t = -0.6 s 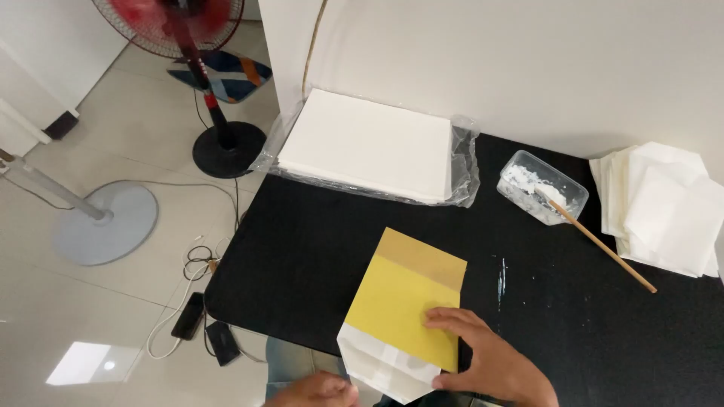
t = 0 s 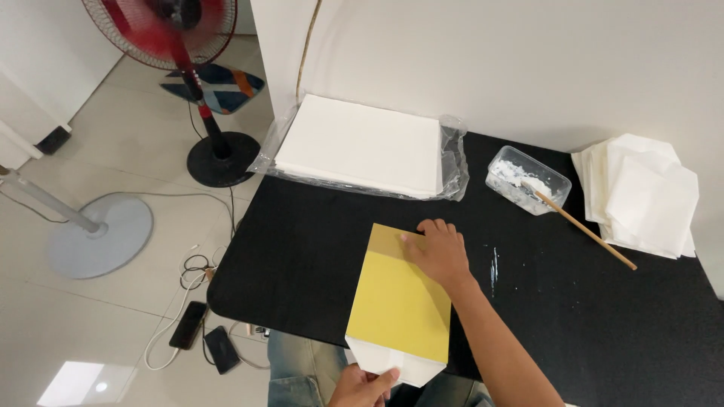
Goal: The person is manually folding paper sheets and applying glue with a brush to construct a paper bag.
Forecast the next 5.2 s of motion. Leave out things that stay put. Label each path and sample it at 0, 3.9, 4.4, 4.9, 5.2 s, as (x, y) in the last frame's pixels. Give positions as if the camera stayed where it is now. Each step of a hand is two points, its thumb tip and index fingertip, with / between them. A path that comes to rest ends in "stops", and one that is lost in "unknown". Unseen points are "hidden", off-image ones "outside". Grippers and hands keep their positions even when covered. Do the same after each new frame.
folded white paper bag: (394, 362) (662, 201) (644, 197) (678, 198) (678, 198)
yellow cardboard template: (402, 296) (396, 240) (396, 240) (396, 240) (414, 284)
right hand: (405, 236)/(418, 231) (708, 219)/(711, 224) (681, 208)/(712, 214) outside (462, 324)/(480, 300)

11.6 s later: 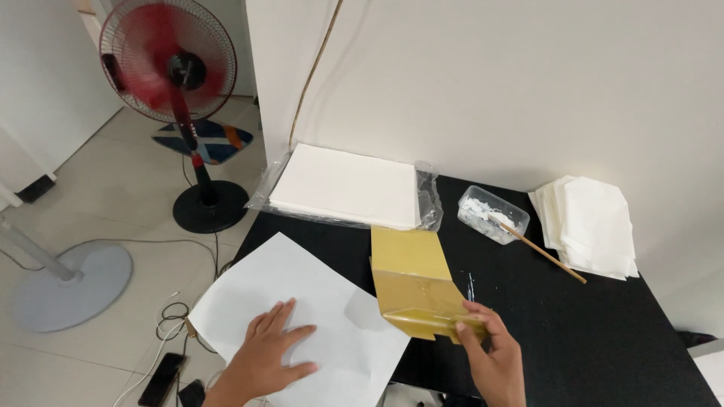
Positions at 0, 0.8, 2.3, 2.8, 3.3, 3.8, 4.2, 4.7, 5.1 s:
yellow cardboard template: (416, 287) (390, 296) (384, 290) stops
white paper sheet: (301, 330) (352, 334) (362, 330) stops
left hand: (315, 365)/(315, 331) (336, 337)/(343, 310) (342, 331)/(336, 304) (340, 329)/(333, 302) stops
right hand: (461, 323)/(459, 321) (404, 355)/(407, 350) (399, 366)/(404, 364) (398, 365)/(400, 362) (395, 369)/(396, 362) (394, 369)/(396, 361) (384, 373)/(389, 355) (382, 365)/(394, 344) (383, 365)/(396, 341)

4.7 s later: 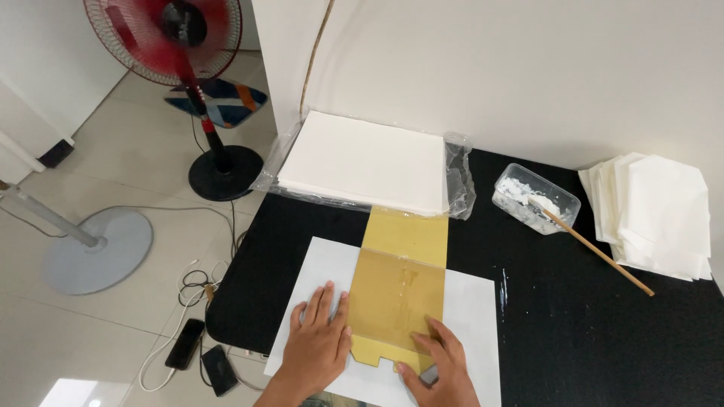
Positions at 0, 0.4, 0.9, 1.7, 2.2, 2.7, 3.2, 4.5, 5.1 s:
yellow cardboard template: (400, 287) (400, 286) (399, 286) (400, 292) (417, 287) stops
white paper sheet: (379, 328) (379, 328) (375, 327) (393, 335) (404, 337) (405, 336) (404, 329) (401, 326) (402, 321)
left hand: (349, 329)/(347, 296) (348, 330)/(345, 296) (273, 339)/(258, 364) (346, 285)/(343, 297) (405, 309)/(387, 327) (395, 333)/(390, 285) (399, 341)/(392, 280) (357, 406)/(373, 366) (383, 308)/(382, 267)
right hand: (398, 367)/(411, 342) (398, 365)/(413, 338) (403, 363)/(415, 335) (410, 360)/(420, 333) (408, 358)/(420, 334) (407, 357)/(421, 331) (411, 349)/(426, 319) (395, 271)/(411, 272) (402, 271)/(414, 263)

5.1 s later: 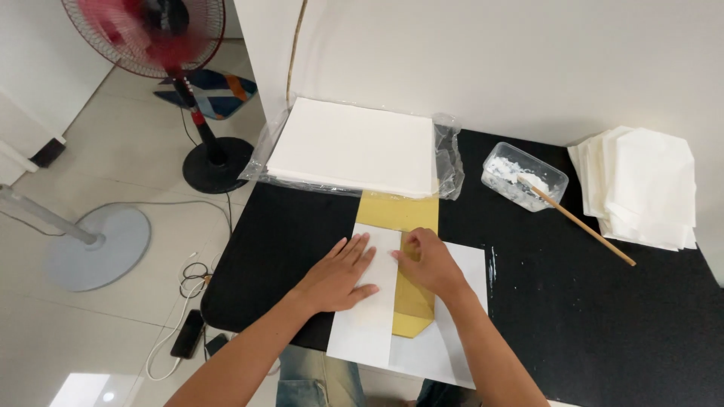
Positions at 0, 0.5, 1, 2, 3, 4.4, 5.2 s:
left hand: (377, 290)/(375, 251) (379, 296)/(379, 252) (379, 302)/(383, 243) (393, 316)/(388, 252) (400, 302)/(391, 251) (399, 314)/(402, 255) (399, 317)/(401, 255)
right hand: (395, 254)/(406, 246) (436, 254)/(454, 248) (470, 271)/(477, 292) (402, 266)/(406, 283) (415, 241)/(407, 268) (424, 366)/(428, 335) (433, 336)/(430, 310)

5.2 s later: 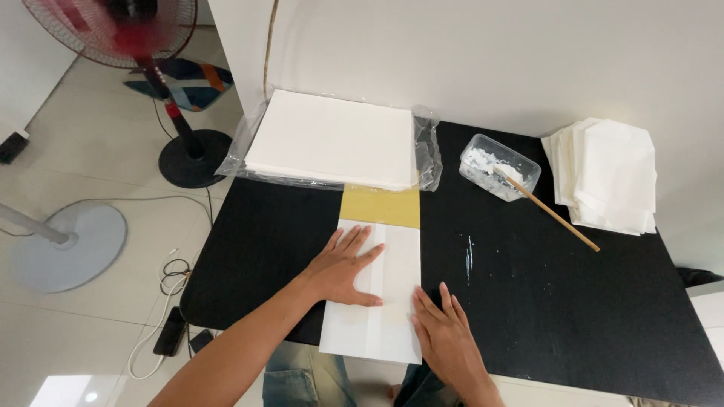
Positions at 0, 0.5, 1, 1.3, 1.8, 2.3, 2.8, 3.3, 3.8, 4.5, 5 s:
white paper sheet: (374, 289) (374, 289) (373, 290) (375, 289) (373, 291) (373, 288) (385, 296) (392, 297) (396, 295) (398, 276) (399, 265)
wooden glue brush: (551, 213) (551, 213) (551, 213) (551, 213) (551, 213) (551, 213) (551, 213) (551, 213) (551, 213) (563, 176) (540, 160)
right hand: (414, 321)/(411, 296) (415, 259)/(415, 244) (412, 311)/(422, 275) (410, 355)/(426, 308) (375, 373)/(390, 316) (378, 355)/(378, 340) (451, 351)/(465, 334) (455, 348)/(466, 327) (530, 289)/(536, 281) (557, 172)/(550, 175) (539, 155)/(526, 163)

